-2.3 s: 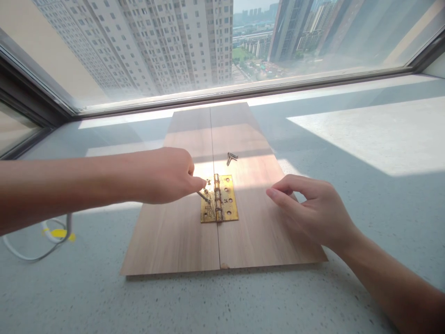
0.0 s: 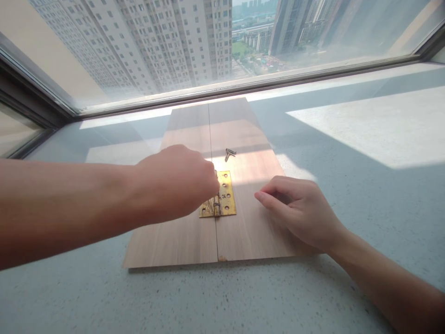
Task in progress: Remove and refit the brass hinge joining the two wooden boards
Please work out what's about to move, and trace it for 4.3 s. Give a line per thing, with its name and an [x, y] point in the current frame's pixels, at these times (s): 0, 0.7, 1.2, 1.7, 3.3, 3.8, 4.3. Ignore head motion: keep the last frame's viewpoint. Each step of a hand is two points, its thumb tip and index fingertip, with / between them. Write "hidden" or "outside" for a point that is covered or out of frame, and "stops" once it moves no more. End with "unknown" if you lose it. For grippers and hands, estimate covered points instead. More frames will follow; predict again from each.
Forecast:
small dark-handled screwdriver: hidden [204, 194] [195, 189] [202, 195] hidden [206, 195] hidden
left hand: [202, 195]/[184, 202] [197, 196]/[191, 200] [188, 195]/[186, 198] [194, 191]/[186, 200] [199, 200]/[191, 211] [196, 189]/[192, 195] [190, 194]/[186, 208]
right hand: [260, 193]/[263, 206] [265, 193]/[269, 208] [267, 195]/[270, 208] [266, 196]/[269, 209] [258, 205]/[263, 218] [260, 205]/[264, 218] [261, 201]/[264, 214]

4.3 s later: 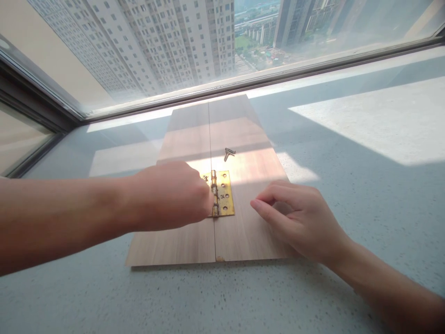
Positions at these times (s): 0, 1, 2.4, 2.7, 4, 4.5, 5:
small dark-handled screwdriver: hidden hidden [200, 197] hidden [182, 179] [185, 190] [193, 198]
left hand: [186, 194]/[182, 208] [184, 203]/[183, 218] [200, 196]/[185, 214] [199, 211]/[192, 221] [184, 186]/[186, 184] [192, 196]/[193, 197] [189, 200]/[170, 208]
right hand: [257, 201]/[260, 214] [254, 202]/[258, 215] [250, 211]/[255, 227] [252, 211]/[255, 224] [250, 213]/[255, 229] [250, 216]/[255, 230] [247, 217]/[251, 230]

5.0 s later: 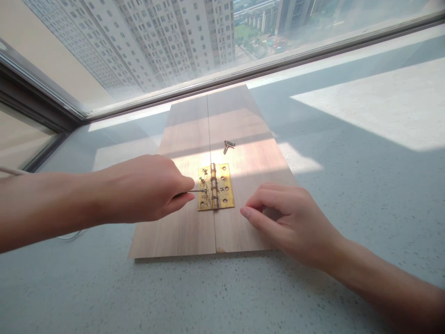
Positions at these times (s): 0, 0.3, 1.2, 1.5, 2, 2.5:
small dark-handled screwdriver: [192, 191] [189, 177] [195, 187] [196, 190] [194, 190] hidden
left hand: [187, 194]/[169, 202] [198, 181]/[175, 195] unknown

